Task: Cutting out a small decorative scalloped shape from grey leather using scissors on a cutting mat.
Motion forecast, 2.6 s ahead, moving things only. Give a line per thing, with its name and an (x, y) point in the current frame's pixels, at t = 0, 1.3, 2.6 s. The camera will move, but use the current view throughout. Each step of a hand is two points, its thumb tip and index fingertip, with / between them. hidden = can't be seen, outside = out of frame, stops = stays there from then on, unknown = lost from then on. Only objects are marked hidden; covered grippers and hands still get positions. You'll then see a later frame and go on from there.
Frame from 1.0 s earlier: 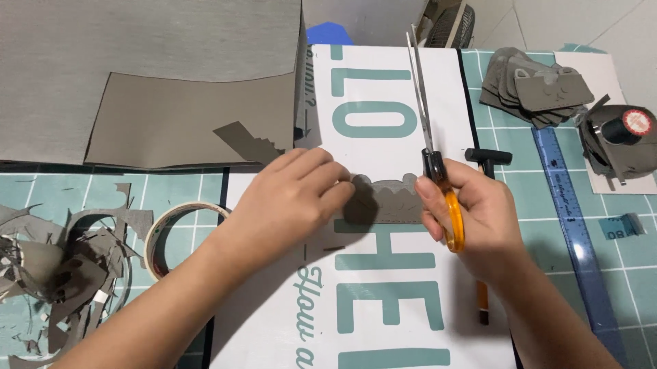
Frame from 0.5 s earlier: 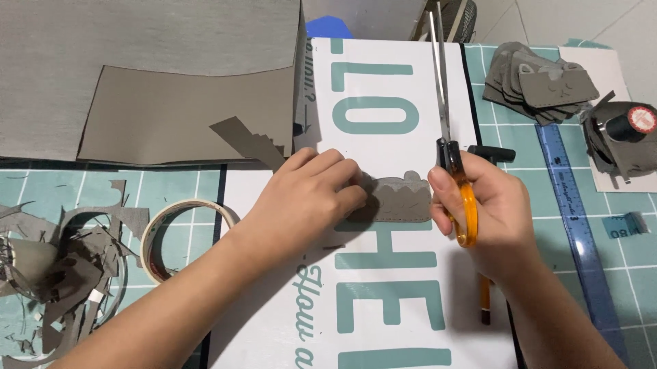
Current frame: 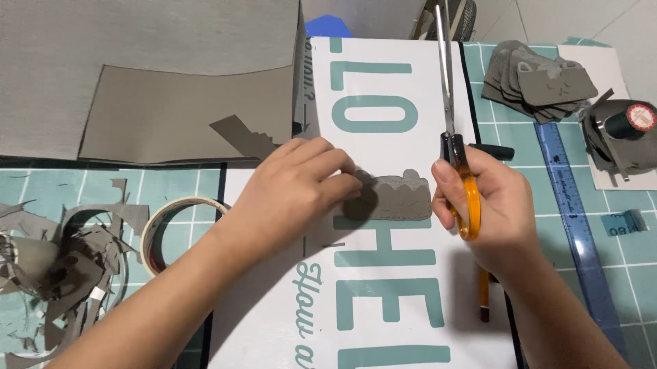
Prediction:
orange-handled scissors: (453, 147) (380, 202) (366, 240)
tiny grey leather piece: (360, 178) (350, 228) (289, 178)
left hand: (348, 192)/(348, 190) (340, 238)/(344, 232) (274, 192)/(277, 200)
right hand: (441, 166)/(435, 196) (360, 246)/(357, 236) (359, 285)/(388, 288)

